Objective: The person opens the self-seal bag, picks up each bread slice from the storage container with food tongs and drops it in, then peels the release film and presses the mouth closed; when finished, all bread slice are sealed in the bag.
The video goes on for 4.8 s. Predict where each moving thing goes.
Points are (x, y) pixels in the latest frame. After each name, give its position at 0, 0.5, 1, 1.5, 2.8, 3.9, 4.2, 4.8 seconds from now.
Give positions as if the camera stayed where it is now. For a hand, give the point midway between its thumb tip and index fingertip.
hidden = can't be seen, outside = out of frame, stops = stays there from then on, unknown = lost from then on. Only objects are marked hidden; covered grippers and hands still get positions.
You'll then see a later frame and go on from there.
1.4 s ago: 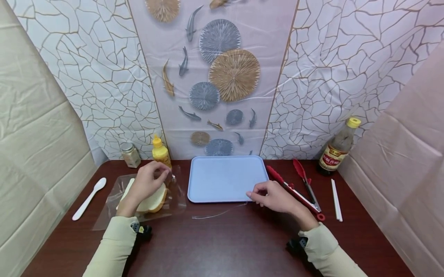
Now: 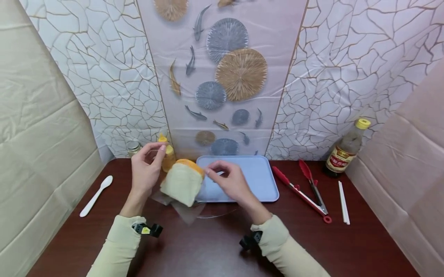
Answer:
clear self-seal bag with bread slices: (182, 182) (225, 170) (243, 171) (244, 174) (239, 179) (235, 178) (221, 178) (151, 205)
left hand: (171, 145) (209, 138) (222, 140) (230, 143) (210, 149) (210, 147) (194, 144) (128, 159)
right hand: (211, 170) (257, 153) (279, 144) (280, 144) (290, 149) (281, 150) (263, 150) (191, 161)

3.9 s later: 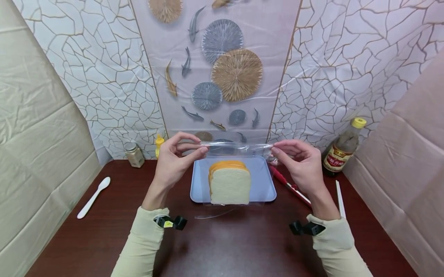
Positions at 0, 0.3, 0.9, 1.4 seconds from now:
clear self-seal bag with bread slices: (231, 178) (217, 178) (148, 206) (152, 205)
left hand: (206, 147) (190, 145) (125, 160) (142, 171)
right hand: (277, 150) (259, 150) (188, 162) (187, 172)

